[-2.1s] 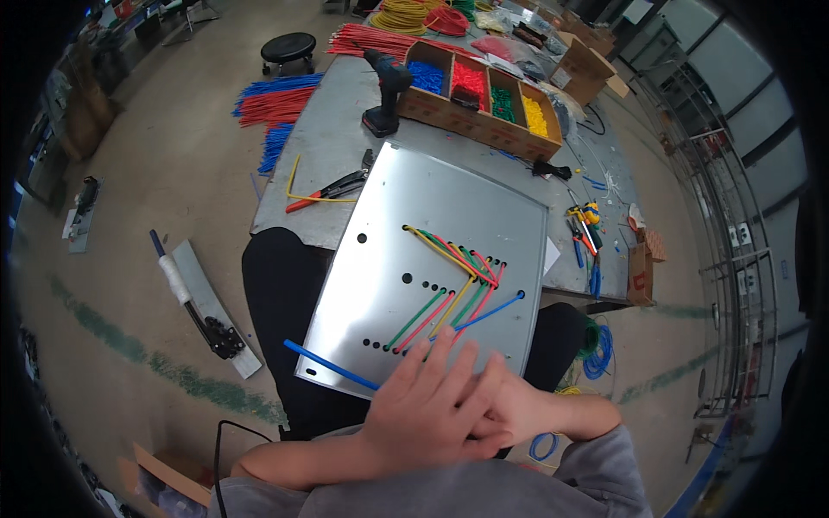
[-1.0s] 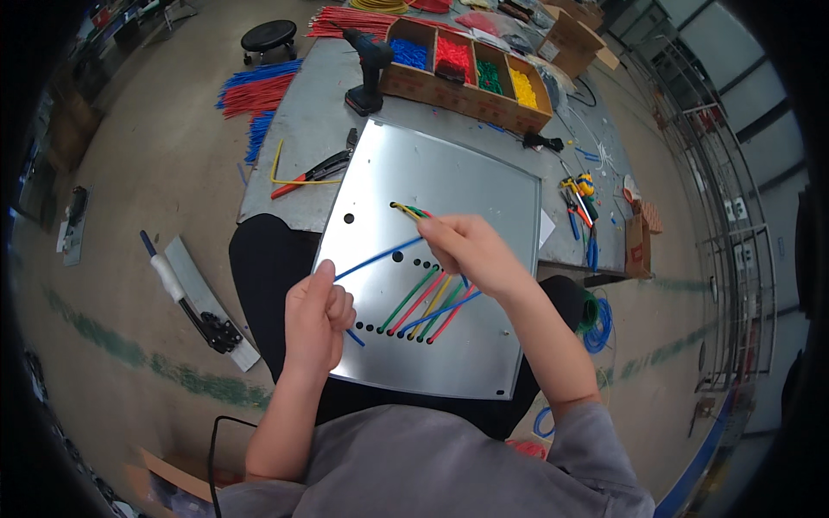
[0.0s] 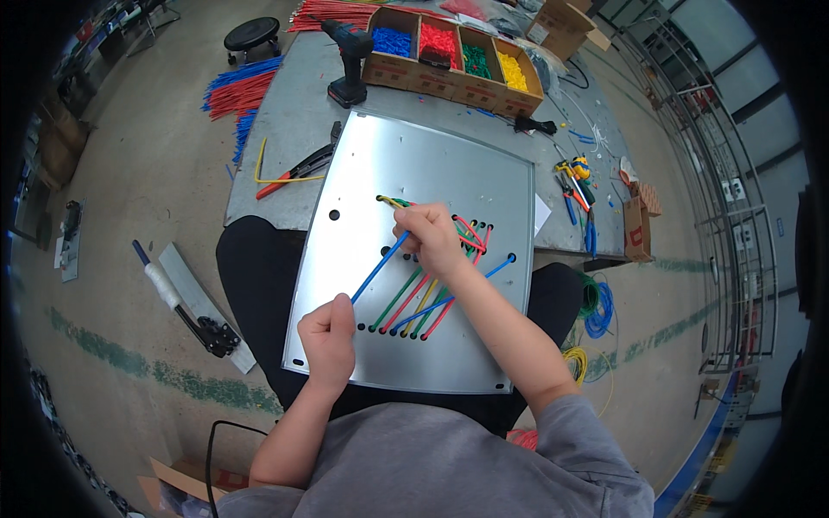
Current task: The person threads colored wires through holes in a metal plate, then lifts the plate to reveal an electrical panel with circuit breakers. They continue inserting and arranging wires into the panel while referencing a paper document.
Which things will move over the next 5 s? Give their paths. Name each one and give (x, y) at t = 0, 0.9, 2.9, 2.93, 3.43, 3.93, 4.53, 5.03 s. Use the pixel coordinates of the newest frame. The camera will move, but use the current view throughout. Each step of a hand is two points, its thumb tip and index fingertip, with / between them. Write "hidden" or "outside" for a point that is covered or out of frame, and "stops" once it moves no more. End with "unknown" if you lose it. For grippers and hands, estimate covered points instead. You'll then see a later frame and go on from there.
short blue wire: (380, 267) (384, 284) stops
short yellow wire: (266, 180) (266, 180) (287, 174) (282, 169) (275, 265) (425, 237) (427, 245) (431, 248)
left hand: (339, 295)/(344, 336) (363, 314)/(366, 292) (264, 187)/(253, 182) (257, 183)/(246, 180) (217, 232)/(227, 266) (373, 296)/(376, 312) (373, 306)/(376, 320) (372, 304)/(375, 317)
right hand: (397, 211)/(410, 240) (397, 249)/(405, 236) (538, 223)/(533, 223) (537, 223)/(532, 223) (528, 223)/(524, 224) (463, 301)/(470, 286) (449, 276)/(450, 252) (429, 279)/(429, 259)

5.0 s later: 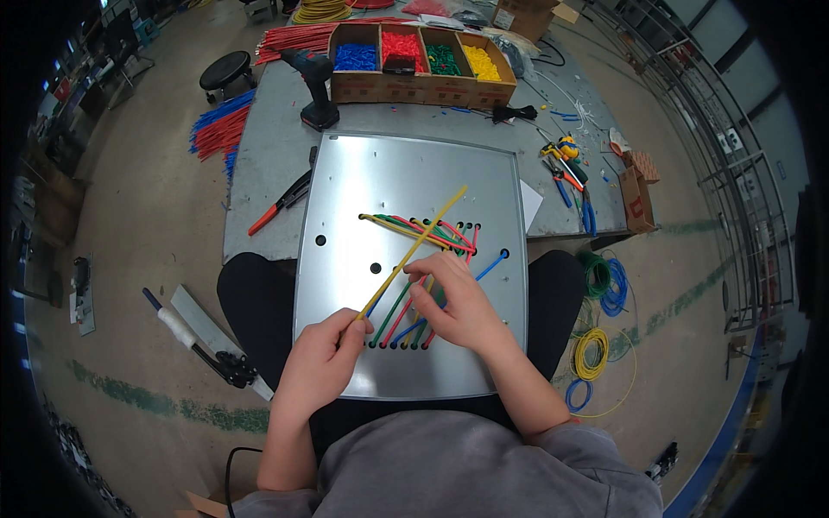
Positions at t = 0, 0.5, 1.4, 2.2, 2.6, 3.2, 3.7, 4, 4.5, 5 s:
short yellow wire: (402, 264) (320, 265) (434, 327) (367, 339) (364, 349) (347, 345) (428, 388) (359, 426) (393, 441) (432, 424)
left hand: (362, 323)/(367, 335) (400, 353)/(406, 345) (416, 402)/(427, 382) (355, 368)/(353, 362) (356, 365)/(352, 360) (333, 363)/(340, 350) (399, 411)/(412, 384) (505, 430)/(507, 383) outside/(459, 504) (399, 414)/(375, 431)
right hand: (415, 291)/(413, 271) (411, 367)/(404, 327) (428, 227)/(434, 257) (383, 307)/(377, 297) (375, 344)/(372, 337) (371, 337)/(370, 332) (443, 394)/(443, 391) (462, 450)/(437, 445) (451, 494)/(418, 484) (470, 428)/(467, 420)

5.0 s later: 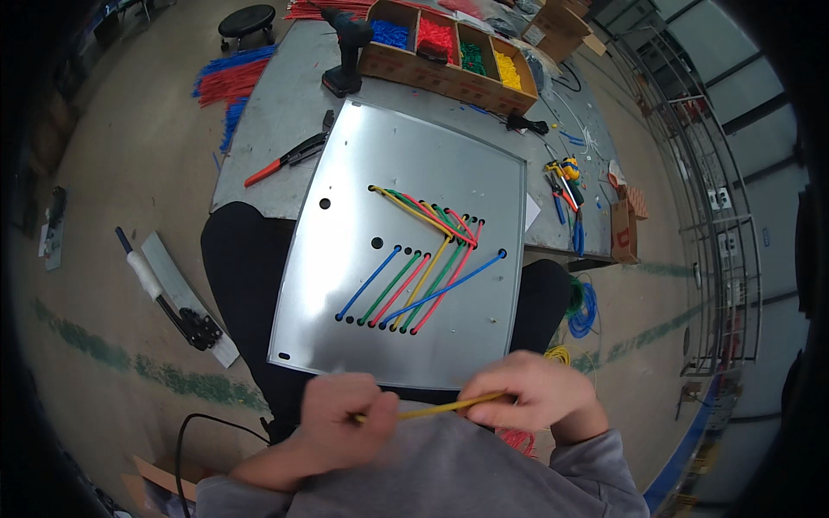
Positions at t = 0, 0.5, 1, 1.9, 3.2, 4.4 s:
short yellow wire: (431, 411) (456, 354) (432, 331) (419, 312) (380, 284) (387, 282)
left hand: (398, 397)/(368, 414) (430, 378)/(397, 396) (413, 357)/(385, 372) (404, 339)/(380, 359) (351, 309)/(355, 287) (274, 337)/(255, 352)
right hand: (471, 417)/(465, 409) (472, 299)/(506, 308) (445, 280)/(479, 289) (422, 257)/(447, 272) (389, 274)/(391, 244) (503, 379)/(499, 403)

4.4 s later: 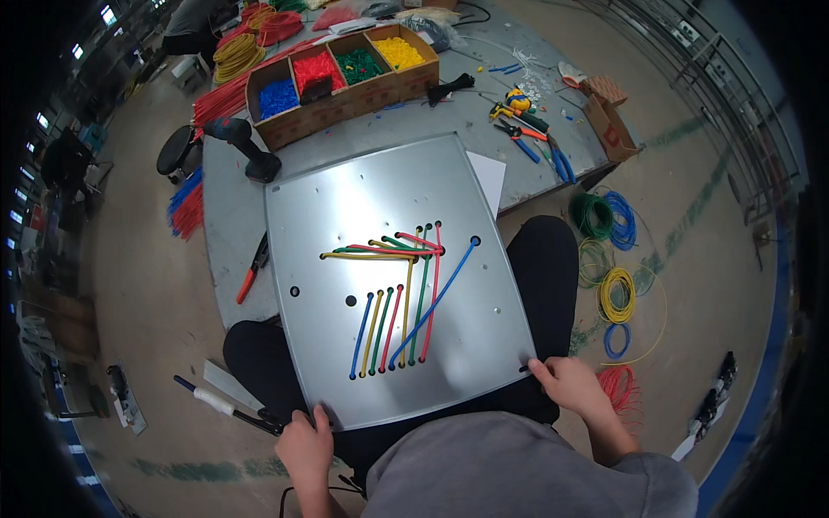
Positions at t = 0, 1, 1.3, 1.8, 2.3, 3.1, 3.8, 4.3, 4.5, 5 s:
metal panel with circuit breakers: (392, 275) (394, 274) (393, 270) (384, 264) (380, 247) (360, 132) (360, 54) (379, 49) (363, 71) (349, 78)
short blue wire: (360, 335) (360, 335) (360, 335) (339, 305) (324, 277) (264, 234) (335, 79) (342, 91) (305, 131) (252, 143)
short yellow wire: (372, 333) (372, 333) (372, 333) (353, 302) (339, 275) (274, 228) (341, 66) (350, 76) (315, 122) (265, 128)
left hand: (315, 410)/(308, 427) (397, 412)/(397, 411) (395, 416)/(395, 415) (376, 409)/(376, 421) (359, 389)/(358, 401) (193, 192)/(173, 184) (226, 115)/(241, 126) (242, 113)/(250, 133) (237, 124)/(250, 127) (214, 128)/(232, 114)
right hand: (537, 358)/(548, 378) (466, 393)/(463, 387) (473, 395)/(470, 391) (557, 365)/(574, 343) (552, 306)/(540, 264) (570, 104)/(548, 108) outside (518, 17)/(492, 16) (511, 20)/(480, 16) (502, 9)/(469, 19)

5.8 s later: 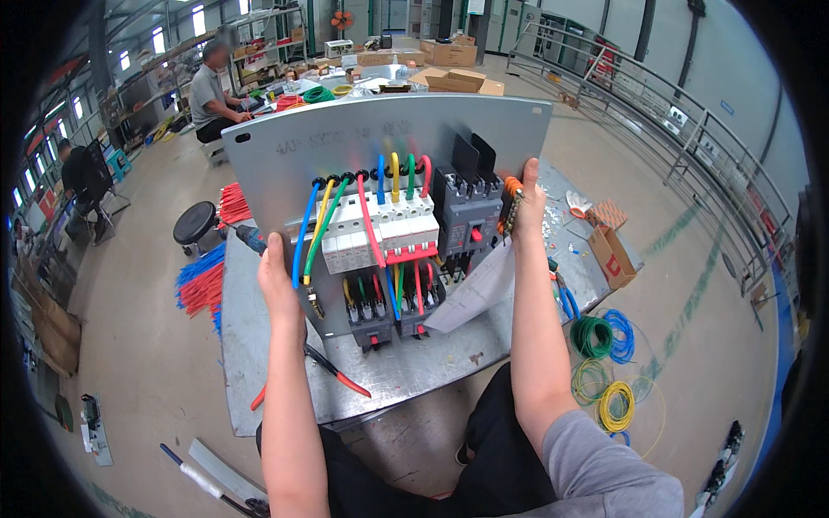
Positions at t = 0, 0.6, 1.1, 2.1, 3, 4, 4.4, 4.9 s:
metal panel with circuit breakers: (395, 223) (389, 219) (390, 216) (386, 215) (386, 220) (381, 214) (388, 216) (393, 223)
short blue wire: (303, 231) (298, 226) (296, 215) (294, 220) (310, 227) (276, 232) (293, 230) (326, 224)
short yellow wire: (319, 225) (313, 220) (313, 210) (310, 213) (323, 219) (292, 223) (307, 222) (338, 216)
left hand: (270, 237)/(292, 238) (267, 229)/(290, 249) (269, 225)/(290, 251) (271, 229)/(295, 248) (275, 230)/(294, 259) (257, 236)/(276, 253) (268, 236)/(287, 260) (278, 234)/(291, 263)
right hand: (535, 161)/(502, 174) (532, 162)/(500, 161) (530, 160)/(490, 170) (528, 160)/(489, 170) (564, 183)/(555, 181) (517, 170)/(484, 189) (520, 168)/(483, 180) (509, 178)/(477, 186)

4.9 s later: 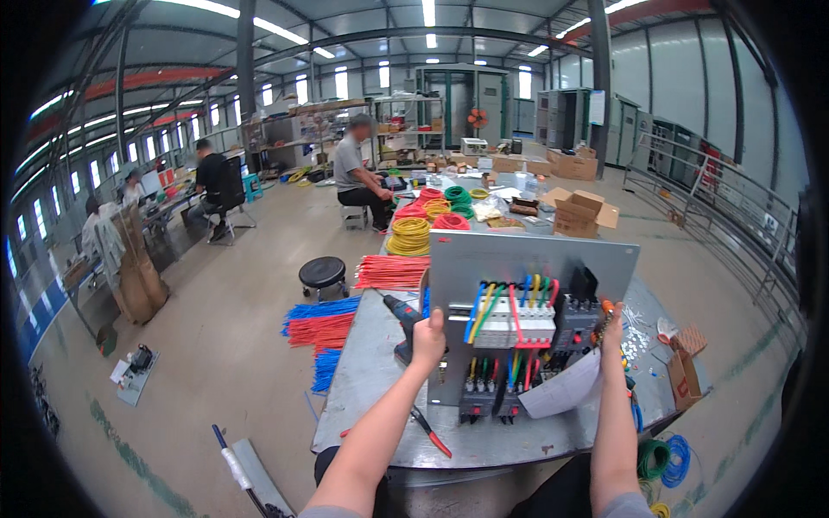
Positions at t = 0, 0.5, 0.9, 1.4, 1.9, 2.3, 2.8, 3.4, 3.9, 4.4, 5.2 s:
metal panel with circuit breakers: (525, 324) (545, 315) (543, 315) (513, 321) (526, 322) (529, 323) (532, 318) (528, 315) (532, 315) (530, 313) (523, 317)
short blue wire: (473, 312) (502, 311) (496, 315) (448, 327) (448, 336) (455, 338) (447, 330) (425, 320) (423, 319) (422, 318) (431, 289)
short yellow wire: (483, 308) (512, 305) (505, 309) (459, 326) (462, 336) (471, 333) (463, 328) (443, 314) (441, 310) (444, 307) (416, 315)
left hand: (438, 309)/(436, 334) (450, 308)/(453, 331) (447, 308)/(451, 331) (420, 312)/(423, 336) (425, 318)/(433, 338) (427, 317)/(440, 340) (424, 317)/(431, 332) (405, 318)/(414, 316) (402, 317)/(412, 307) (400, 318)/(410, 308) (394, 303)/(394, 291)
right hand: (620, 300)/(594, 304) (638, 303)/(620, 293) (641, 301)/(625, 294) (622, 300)/(598, 302) (648, 297)/(618, 300) (650, 297)/(623, 299) (647, 301)/(621, 297) (643, 297)/(613, 299) (637, 296)/(610, 299) (638, 296)/(609, 299) (625, 301)/(613, 302)

